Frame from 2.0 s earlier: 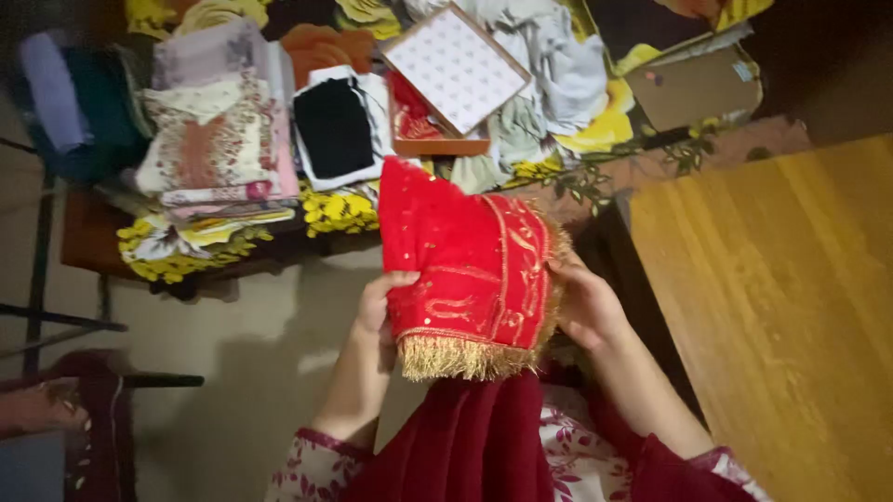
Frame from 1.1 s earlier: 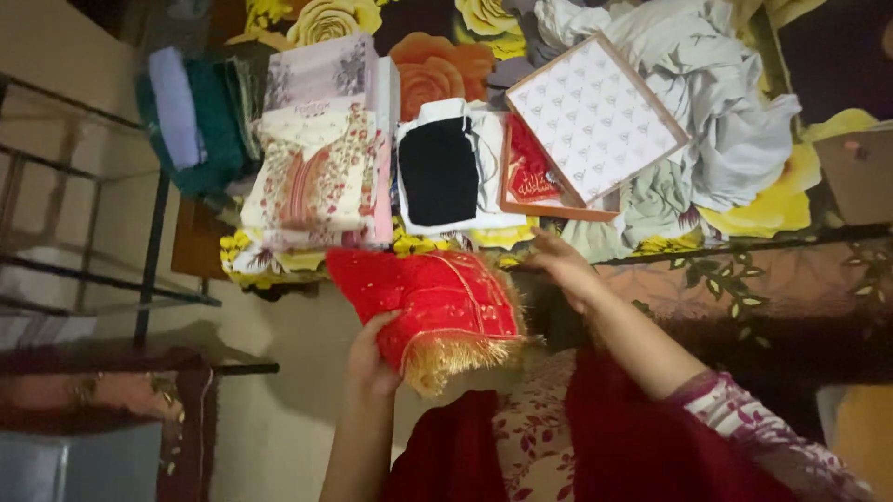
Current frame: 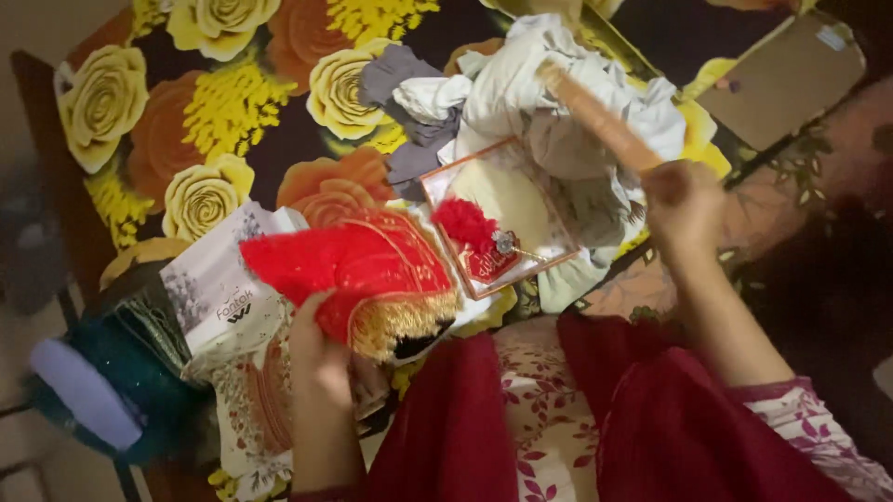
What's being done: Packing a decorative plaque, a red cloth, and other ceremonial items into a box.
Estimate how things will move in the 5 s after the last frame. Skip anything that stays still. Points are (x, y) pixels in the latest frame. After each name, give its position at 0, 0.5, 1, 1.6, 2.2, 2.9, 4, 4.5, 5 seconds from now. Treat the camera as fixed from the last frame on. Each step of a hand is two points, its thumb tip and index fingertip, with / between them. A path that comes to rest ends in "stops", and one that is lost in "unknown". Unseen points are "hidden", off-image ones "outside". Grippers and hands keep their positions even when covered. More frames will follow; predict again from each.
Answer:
red cloth with gold fringe: (360, 273) (354, 274) (326, 304) (302, 356) (334, 370) outside hidden outside hidden
box lid with white patterned lining: (600, 119) (734, 80) (817, 114) stops
orange box: (500, 218) (500, 218) (503, 181) (516, 203) (688, 290) hidden hidden hidden hidden
red feather pen: (481, 231) (481, 231) (481, 231) (460, 231) outside hidden hidden hidden hidden
red hexagonal plaque with gold lettering: (491, 261) (491, 261) (491, 261) (496, 251) (574, 347) outside outside outside outside
round item in cream plastic bag: (505, 199) (505, 199) (505, 199) (484, 203) outside hidden hidden hidden hidden
left hand: (327, 292)/(327, 273) (319, 290)/(328, 269) (294, 338)/(288, 312) (262, 385)/(267, 357) (309, 355)/(329, 328) (604, 410)/(638, 383) outside outside outside
right hand: (654, 189)/(658, 179) (715, 175)/(723, 160) (582, 212)/(591, 208) (601, 224)/(592, 212) (807, 357)/(808, 279) outside outside outside outside

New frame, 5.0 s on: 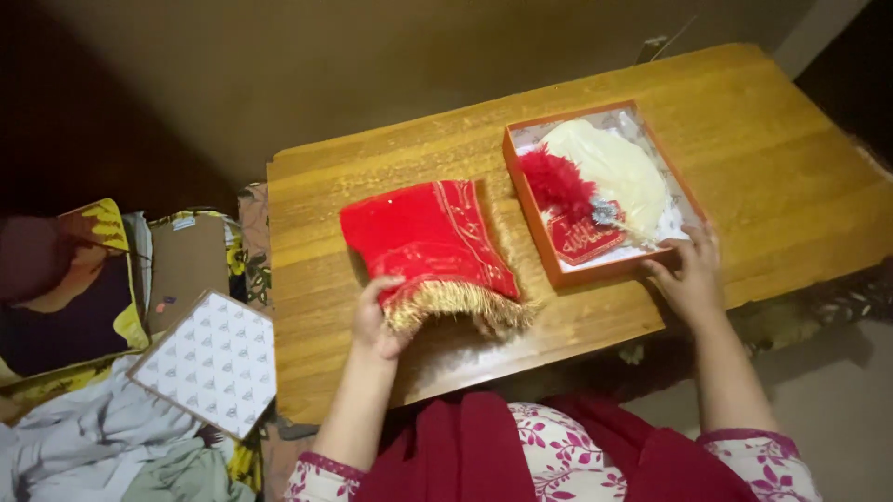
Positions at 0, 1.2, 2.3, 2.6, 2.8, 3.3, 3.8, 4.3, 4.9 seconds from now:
red cloth with gold fringe: (430, 248) (471, 250) stops
orange box: (606, 192) (655, 166) stops
red feather pen: (580, 198) (723, 117) (755, 163) stops
red hexagonal plaque with gold lettering: (586, 234) (585, 223) (598, 214) (628, 221) (615, 240) (587, 251) (569, 258) (579, 274) (541, 259)
round item in cream plastic bag: (611, 176) (642, 162) stops
left hand: (397, 278)/(416, 260) (530, 299)/(508, 273) (538, 299)/(517, 274) (560, 275)/(534, 245) (592, 261)/(588, 246) (573, 289)/(572, 283) (551, 293)/(552, 285) (548, 289)/(549, 283) (510, 274)/(510, 265)
right hand: (646, 266)/(663, 246) (717, 192)/(728, 183) (628, 217)/(621, 202) (651, 216)/(645, 186) (644, 239)/(631, 233) (658, 217)/(643, 196) (668, 214)/(656, 192) (625, 238)/(616, 234) (635, 222)/(615, 215)

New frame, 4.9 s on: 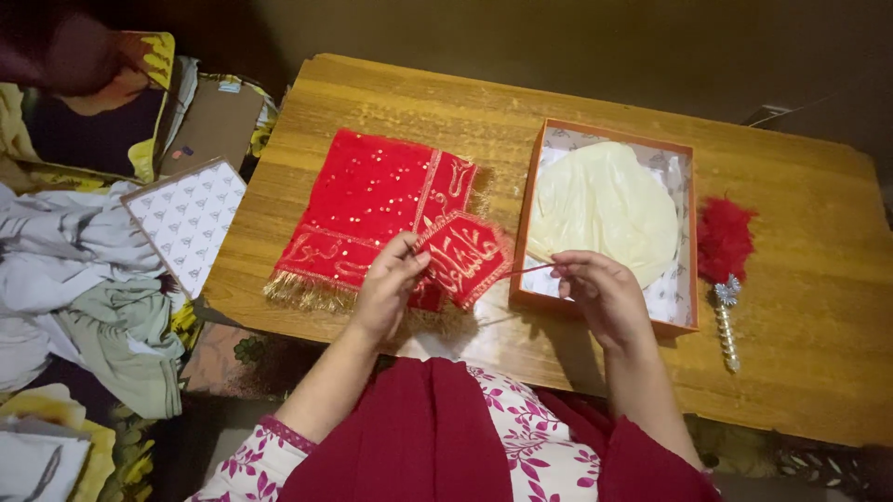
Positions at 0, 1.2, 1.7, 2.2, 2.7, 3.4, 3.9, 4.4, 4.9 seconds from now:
red hexagonal plaque with gold lettering: (463, 259) (525, 255) (532, 253) (562, 242) (559, 251) (568, 268) (526, 302) (510, 303) (487, 272)
left hand: (425, 258)/(430, 251) (479, 294)/(495, 274) (478, 290)/(476, 291) (472, 279)/(478, 253) (466, 294)/(476, 286) (434, 256)/(437, 281) (478, 298)/(491, 268) (490, 310)/(489, 238) (474, 288)/(453, 233)
right hand: (578, 269)/(563, 253) (529, 272)/(512, 265) (536, 270)/(523, 262) (557, 256)/(548, 246) (552, 262)/(542, 251) (581, 253)/(580, 241) (522, 282)/(515, 249) (504, 298)/(525, 228) (526, 279)/(506, 269)

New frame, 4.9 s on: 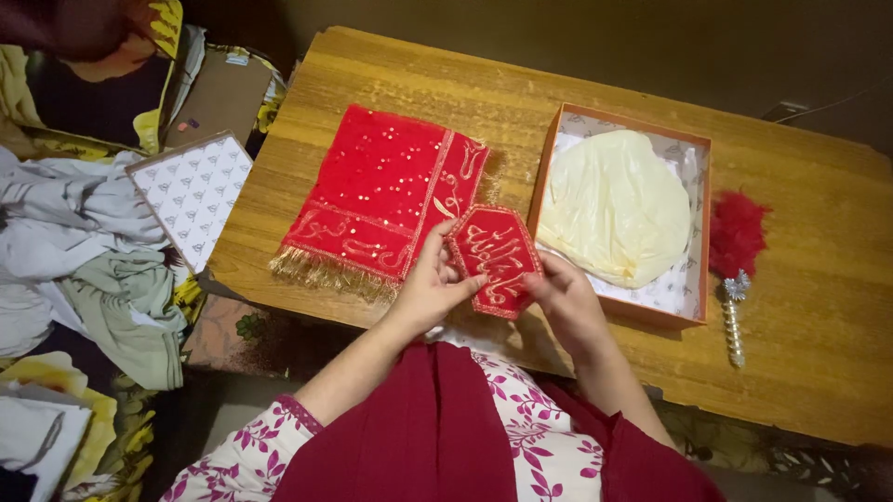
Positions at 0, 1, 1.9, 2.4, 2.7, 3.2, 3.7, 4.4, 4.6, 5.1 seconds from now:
red hexagonal plaque with gold lettering: (495, 261) (449, 248) (479, 274) (467, 269) (472, 266) (469, 270) (396, 224) (400, 219) (393, 221) (404, 194)
round item in cream plastic bag: (615, 206) (615, 206) (615, 206) (608, 201) (608, 204) (607, 232) (604, 244) (610, 247) (603, 240) (624, 206)
left hand: (481, 276)/(461, 219) (422, 232)/(425, 213) (474, 266)/(465, 247) (452, 268)/(458, 259) (457, 264)/(463, 257) (449, 266)/(449, 255) (386, 229)/(355, 190) (437, 261)/(433, 236) (433, 261)/(433, 242) (496, 241)/(492, 218)
right hand: (535, 270)/(514, 259) (532, 288)/(522, 269) (515, 273)/(511, 248) (574, 259)/(592, 215) (579, 278)/(585, 237) (555, 275)/(574, 244) (550, 288)/(571, 249) (589, 259)/(606, 259) (617, 221)/(634, 234) (650, 156)/(628, 169)

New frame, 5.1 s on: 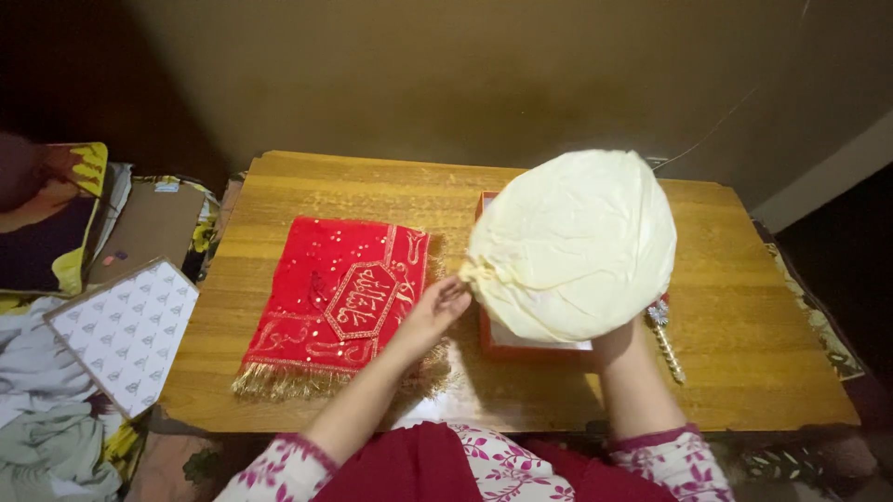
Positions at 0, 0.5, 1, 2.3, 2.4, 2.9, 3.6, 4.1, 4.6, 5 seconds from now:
orange box: (537, 339) (537, 339) (532, 307) (581, 297) stops
round item in cream plastic bag: (575, 247) (437, 287) (419, 331) (445, 352) (447, 352) (448, 350) stops
left hand: (471, 296)/(461, 278) (365, 304)/(366, 282) (366, 315)/(362, 287) (414, 309)/(403, 301) (409, 304)/(401, 301) (414, 310)/(405, 300) (413, 309)/(403, 307) (406, 312)/(400, 311) (401, 304)/(400, 304) (412, 304)/(403, 305)
right hand: (584, 205)/(568, 217) (500, 284)/(483, 272) (499, 313)/(501, 309) (421, 313)/(429, 305) (422, 311)/(431, 305) (420, 311)/(427, 304) (414, 319)/(427, 311) (412, 318)/(418, 307) (414, 314)/(423, 313) (418, 312)/(423, 306)

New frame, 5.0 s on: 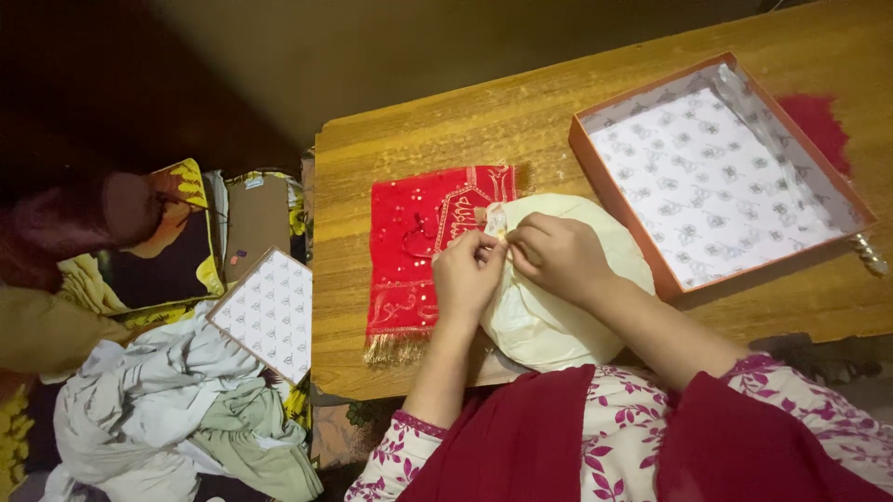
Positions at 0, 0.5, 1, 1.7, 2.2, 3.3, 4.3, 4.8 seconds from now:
round item in cream plastic bag: (564, 283) (564, 282) (557, 281) (561, 284) (558, 286) (554, 286) (536, 279) (534, 276)
left hand: (502, 243)/(493, 246) (497, 241)/(492, 242) (498, 241)/(491, 240) (502, 246)/(493, 252) (497, 249)/(489, 255) (483, 247)/(478, 246) (460, 277)/(469, 268) (503, 285)/(506, 258)
right hand: (512, 250)/(516, 243) (514, 243)/(521, 240) (511, 249)/(517, 238) (512, 251)/(522, 250) (505, 255)/(512, 251) (515, 259)/(519, 251) (510, 261)/(501, 257) (543, 271)/(524, 234)

